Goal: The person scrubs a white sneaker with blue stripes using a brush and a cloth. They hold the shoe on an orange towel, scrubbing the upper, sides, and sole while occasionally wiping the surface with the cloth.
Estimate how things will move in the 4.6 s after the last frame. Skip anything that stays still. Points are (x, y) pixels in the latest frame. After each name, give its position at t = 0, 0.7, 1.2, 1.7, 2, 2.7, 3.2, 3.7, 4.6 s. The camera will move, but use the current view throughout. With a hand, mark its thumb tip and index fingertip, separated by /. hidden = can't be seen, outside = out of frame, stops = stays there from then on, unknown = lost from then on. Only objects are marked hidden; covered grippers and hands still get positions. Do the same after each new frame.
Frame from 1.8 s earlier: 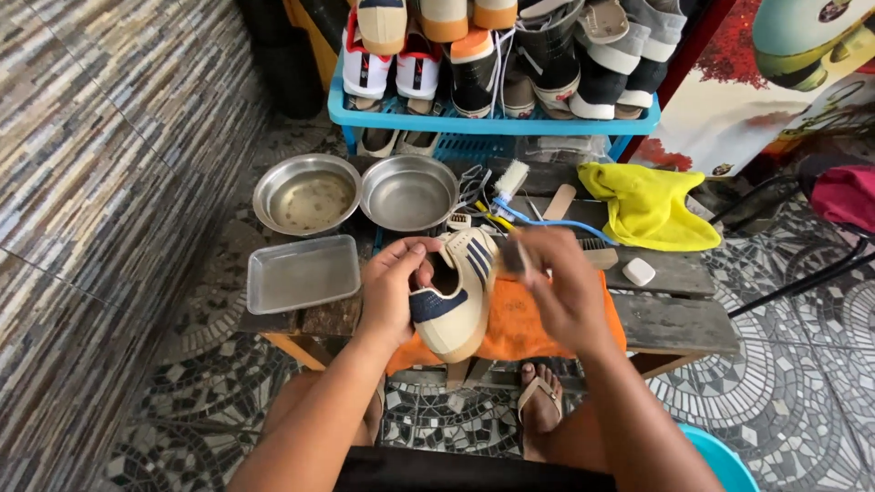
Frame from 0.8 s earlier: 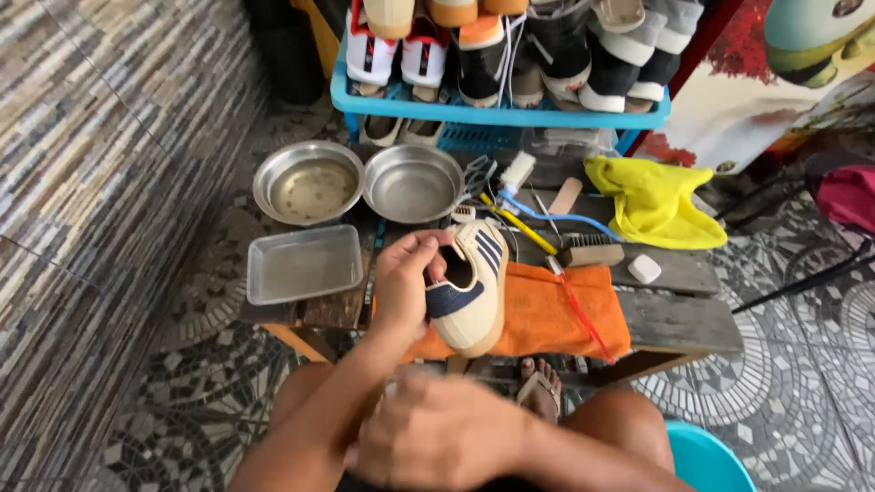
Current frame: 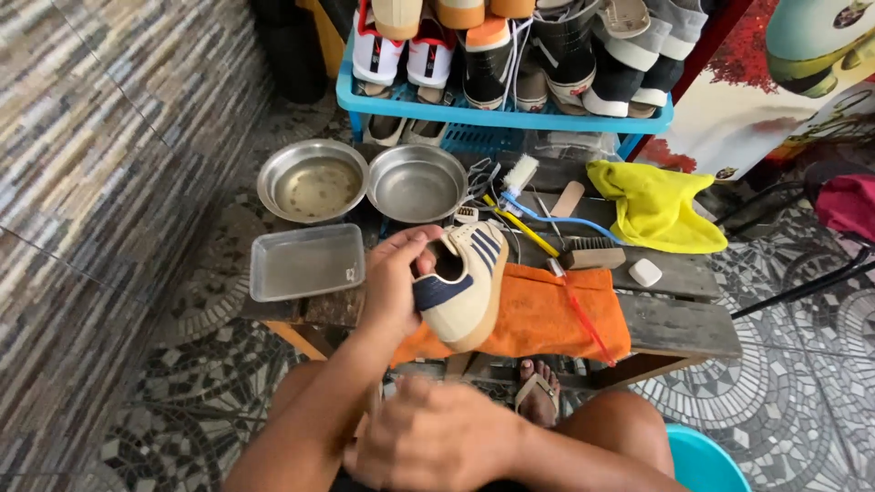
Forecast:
white sneaker with blue stripes: (462, 287) (459, 292) (466, 283) (487, 268) (502, 240) (486, 252) (496, 282) (490, 275) (484, 273)
wooden scrub brush with pale bristles: (478, 274) (461, 311) (473, 393) (568, 269) (574, 256) (565, 257) (552, 274) (589, 254) (555, 258)
left hand: (424, 237)/(441, 232) (434, 245)/(450, 242) (422, 236)/(443, 224) (427, 236)/(434, 204) (447, 264)/(428, 179) (478, 274)/(448, 203) (511, 309)/(503, 239) (503, 306)/(487, 234) (485, 299)/(479, 225)
right hand: (384, 461)/(351, 456) (462, 332)/(454, 287) (482, 430)/(462, 387) (490, 346)/(552, 243) (511, 275)/(564, 235) (554, 264)/(560, 236) (554, 302)/(557, 239) (590, 275)/(609, 213) (578, 280)/(562, 236)

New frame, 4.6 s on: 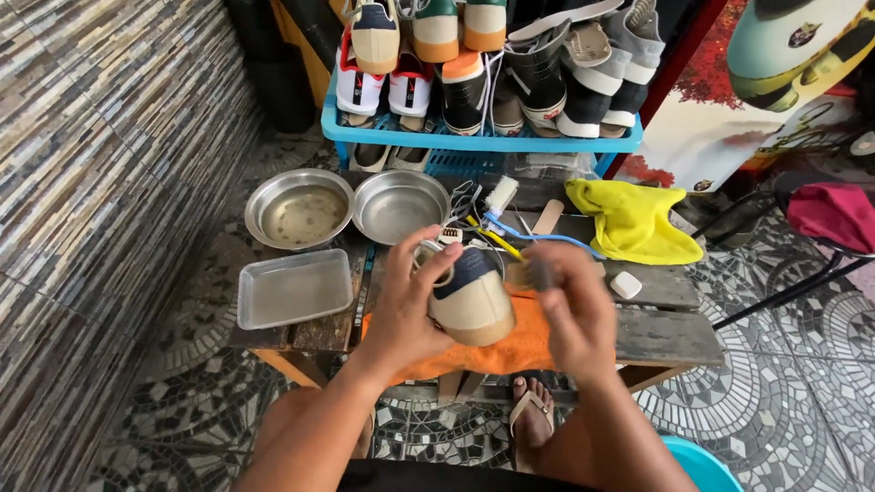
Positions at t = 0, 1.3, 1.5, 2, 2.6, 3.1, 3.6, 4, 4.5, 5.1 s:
white sneaker with blue stripes: (466, 291) (461, 308) (459, 309) (461, 320) (483, 317) (457, 308) (447, 314) (437, 321) (434, 325) (442, 309)
wooden scrub brush with pale bristles: (530, 273) (479, 374) (526, 268) (501, 304) (608, 265) (517, 265) (448, 312) (480, 274) (508, 261) (510, 261)
left hand: (470, 317)/(457, 245) (459, 325)/(438, 255) (454, 328)/(450, 254) (476, 346)/(454, 260) (494, 331)/(462, 262) (453, 352)/(436, 275) (458, 343)/(434, 274) (446, 368)/(420, 278) (451, 370)/(427, 278) (438, 350)/(429, 262)
right hand: (551, 294)/(536, 253) (520, 335)/(537, 374) (538, 259)/(535, 243) (513, 320)/(514, 276) (630, 276)/(632, 241) (522, 260)/(526, 243) (457, 314)/(442, 286) (487, 281)/(480, 255) (515, 269)/(514, 246) (527, 264)/(517, 246)

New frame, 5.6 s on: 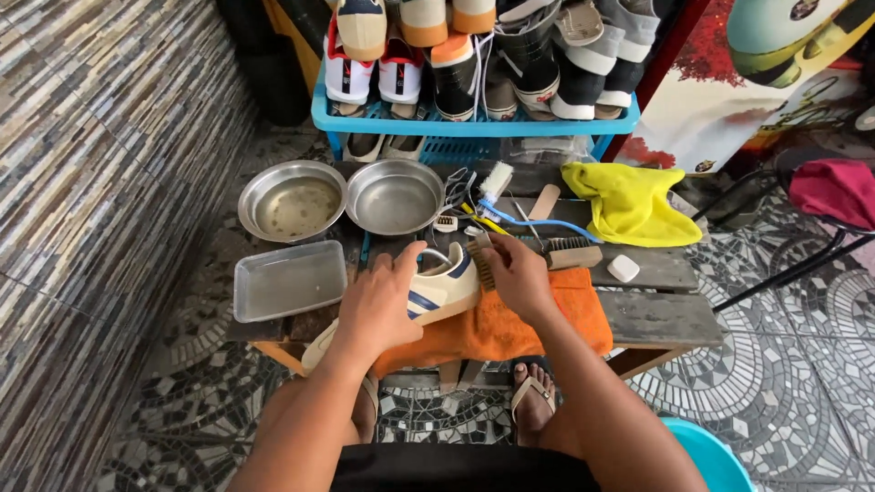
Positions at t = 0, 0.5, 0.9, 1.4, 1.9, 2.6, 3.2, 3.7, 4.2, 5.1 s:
white sneaker with blue stripes: (424, 295) (425, 295) (421, 303) (406, 297) (406, 299) (408, 298) (402, 298) (387, 296) (389, 288) (397, 296)
wooden scrub brush with pale bristles: (484, 260) (467, 294) (497, 266) (456, 264) (440, 257) (477, 249) (460, 247) (405, 249) (388, 284) (471, 236)
left hand: (411, 330)/(419, 246) (410, 335)/(419, 248) (413, 355)/(410, 257) (389, 362)/(383, 269) (385, 346)/(380, 260) (393, 359)/(385, 265) (401, 359)/(382, 258) (405, 359)/(379, 251) (397, 360)/(377, 257) (401, 365)/(380, 259)
right hand: (488, 247)/(492, 235) (448, 306)/(472, 282) (486, 272)/(508, 249) (450, 278)/(470, 254) (436, 264)/(439, 245) (481, 261)/(480, 238) (461, 259)/(466, 234) (409, 260)/(409, 240) (388, 299)/(401, 272) (469, 246)/(481, 228)

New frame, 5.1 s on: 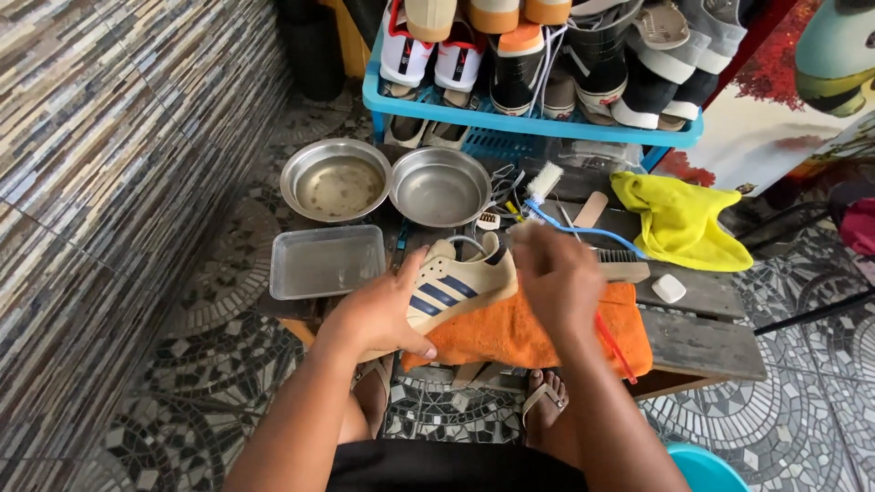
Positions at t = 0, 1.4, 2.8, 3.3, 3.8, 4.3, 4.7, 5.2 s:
white sneaker with blue stripes: (437, 291) (432, 289) (427, 289) (434, 292) (427, 303) (457, 274) (466, 281) (505, 296)
wooden scrub brush with pale bristles: (520, 238) (488, 252) (430, 270) (511, 275) (497, 284) (528, 268) (529, 274) (511, 255)
left hand: (438, 363)/(421, 250) (423, 365)/(401, 258) (422, 368)/(403, 260) (422, 369)/(412, 262) (416, 369)/(389, 282) (419, 381)/(426, 246) (482, 336)/(483, 279) (523, 368)/(537, 368)
right hand: (517, 248)/(532, 231) (482, 260)/(503, 248) (426, 286)/(440, 259) (520, 255)/(511, 251) (500, 268)/(498, 260) (539, 246)/(525, 251) (538, 250)/(527, 256) (520, 265)/(526, 246)

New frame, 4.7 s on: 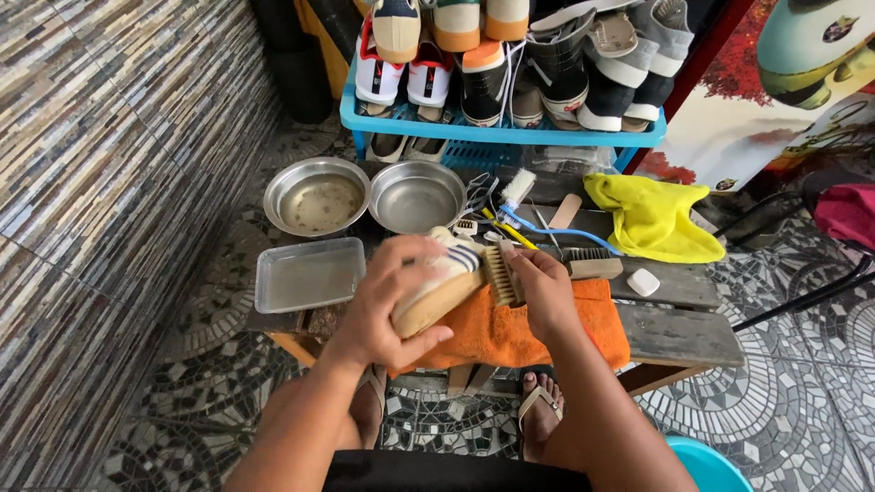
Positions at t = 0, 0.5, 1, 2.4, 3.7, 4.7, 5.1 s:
white sneaker with blue stripes: (440, 283) (467, 291) (463, 284) (460, 284) (456, 288) (460, 289) (465, 279)
wooden scrub brush with pale bristles: (505, 275) (483, 256) (483, 270) (473, 282) (500, 257) (510, 296) (489, 303)
left hand: (453, 333)/(449, 278) (488, 359)/(499, 357) (481, 358)/(492, 356) (475, 361)/(489, 368) (471, 343)/(463, 341) (470, 347)/(449, 324) (463, 326)/(449, 301)
right hand: (511, 251)/(503, 258) (491, 265)/(497, 247) (491, 281)/(488, 256) (492, 296)/(478, 274) (507, 257)/(506, 248) (537, 285)/(521, 273) (517, 308)/(513, 286)

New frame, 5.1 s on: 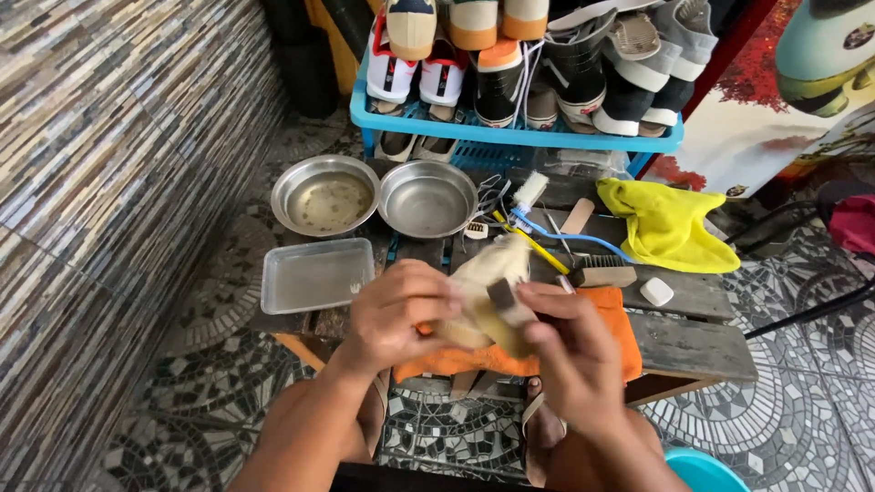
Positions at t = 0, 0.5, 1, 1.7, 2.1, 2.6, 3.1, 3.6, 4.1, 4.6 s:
white sneaker with blue stripes: (481, 290) (448, 265) (437, 279) (420, 373) (425, 372) (418, 369) (418, 367) (416, 363) (414, 364) (411, 382)
wooden scrub brush with pale bristles: (505, 314) (488, 277) (567, 272) (487, 288) (439, 309) (428, 322) (451, 305) (456, 258) (455, 255) (392, 338)
left hand: (478, 338)/(464, 312) (462, 310)/(373, 242) (366, 261)/(359, 214) (454, 250)/(457, 259) (458, 251)/(459, 261) (457, 251)/(456, 265) (450, 250)/(456, 262) (454, 246)/(451, 242) (453, 247)/(448, 249) (453, 252)/(457, 259)
right hand: (534, 320)/(530, 298) (500, 299)/(510, 275) (578, 289)/(597, 266) (499, 296)/(491, 267) (456, 319)/(441, 314) (451, 328)/(430, 334) (459, 315)/(445, 328) (468, 274)/(461, 270) (468, 265)/(464, 256) (449, 289)/(434, 285)

